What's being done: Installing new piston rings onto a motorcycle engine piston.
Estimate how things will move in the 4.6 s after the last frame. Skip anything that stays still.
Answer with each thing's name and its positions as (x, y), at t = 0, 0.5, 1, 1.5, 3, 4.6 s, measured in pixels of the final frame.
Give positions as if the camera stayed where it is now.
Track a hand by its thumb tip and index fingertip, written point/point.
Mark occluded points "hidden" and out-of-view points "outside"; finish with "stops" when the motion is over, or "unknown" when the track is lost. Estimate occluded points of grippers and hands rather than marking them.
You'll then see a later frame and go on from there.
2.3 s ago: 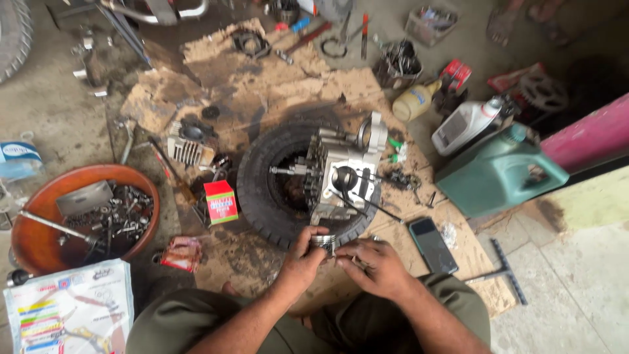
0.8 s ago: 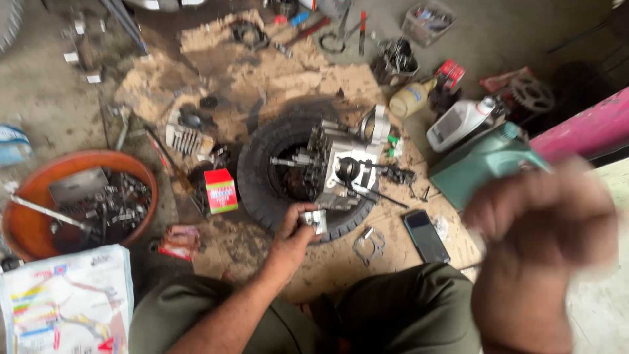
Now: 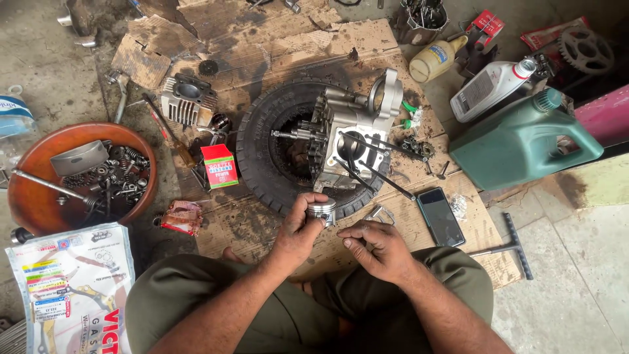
silver piston: (322, 212) (323, 212) (323, 213) (323, 213) (325, 207) (309, 215)
left hand: (321, 222)/(324, 201) (322, 222)/(326, 200) (323, 222)/(327, 201) (324, 221)/(326, 199) (323, 212)/(325, 196) (307, 220)/(313, 204)
right hand: (347, 242)/(342, 235) (344, 242)/(340, 234) (341, 242)/(337, 234) (342, 242)/(338, 234) outside unknown

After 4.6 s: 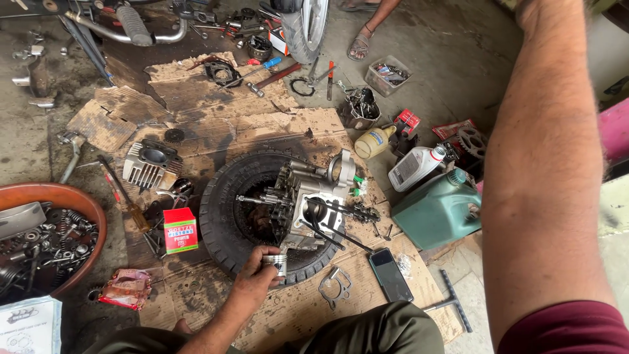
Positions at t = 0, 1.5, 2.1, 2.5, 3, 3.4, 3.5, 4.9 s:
silver piston: (274, 264) (276, 238) (275, 238) (276, 242) (284, 245) (285, 247) (285, 247) (293, 246)
red-handled screwdriver: hidden (319, 269) (321, 270) (316, 266) (320, 268) (317, 270) (316, 270) (330, 260)
left hand: (273, 269)/(278, 252) (275, 254)/(276, 226) (274, 250)/(273, 224) (274, 252)/(276, 226) (280, 257)/(286, 227) (281, 257)/(288, 233) (280, 258)/(287, 233) (297, 264)/(295, 236)

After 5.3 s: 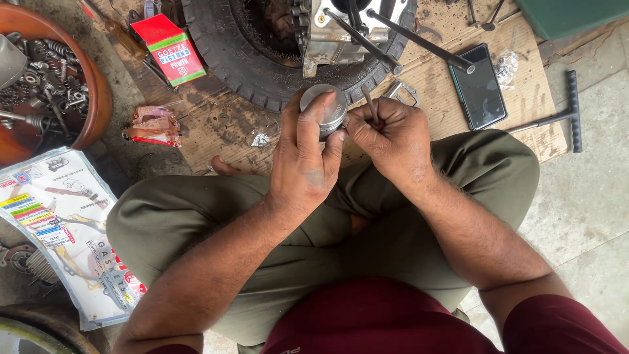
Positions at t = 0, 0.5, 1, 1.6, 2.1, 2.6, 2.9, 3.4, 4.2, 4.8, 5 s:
red-handled screwdriver: (375, 117) (361, 108) (367, 101) (367, 101) (378, 112) (378, 111) (375, 114) (385, 121) (368, 135) (362, 137) (372, 138)
left hand: (341, 133)/(327, 93) (349, 136)/(334, 91) (342, 130)/(324, 89) (338, 126)/(317, 88) (328, 128)/(307, 79) (330, 133)/(315, 81) (326, 132)/(316, 78) (318, 127)/(308, 78) (317, 133)/(328, 105) (313, 131)/(324, 102) (311, 130)/(321, 102)
right hand: (350, 122)/(354, 123) (352, 117)/(354, 115) (356, 114)/(348, 119) (351, 113)/(347, 121) (343, 127)/(350, 117) (345, 127)/(352, 122) (343, 132)/(352, 122) (391, 133)/(382, 121) (380, 159)/(370, 130) (370, 159)/(363, 128) (380, 161)/(375, 133)

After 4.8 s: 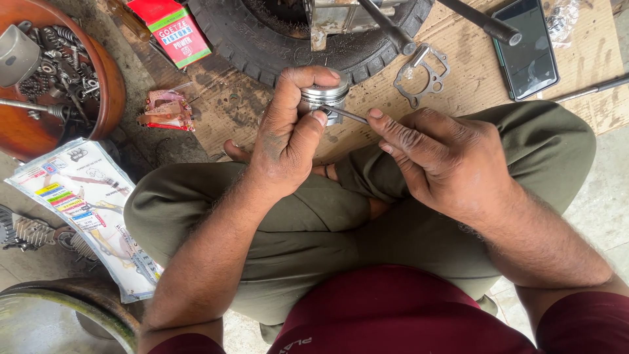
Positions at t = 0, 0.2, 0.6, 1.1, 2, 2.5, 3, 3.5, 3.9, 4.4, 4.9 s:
silver piston: (323, 99) (321, 95) (311, 84) (295, 85) (296, 85) (292, 84) (292, 83) (289, 84) stops
red-handled screwdriver: (371, 123) (383, 124) (381, 133) (369, 154) (361, 146) (365, 150) (358, 147) (360, 147) (359, 145) (358, 146) (353, 143)
left hand: (317, 118)/(327, 83) (315, 117)/(323, 84) (312, 118)/(312, 82) (313, 114)/(308, 82) (315, 110)/(313, 82) (307, 108)/(304, 78) (309, 107)/(308, 78) (305, 108)/(304, 75) stops
right hand: (383, 147)/(371, 115) (393, 151)/(385, 120) (391, 152)/(386, 128) (383, 167)/(357, 147) (365, 169)/(359, 132) (375, 161)/(349, 140) (358, 168)/(351, 132) (363, 167)/(346, 140) (364, 163)/(345, 136) (359, 165)/(343, 134) (356, 165)/(346, 132)

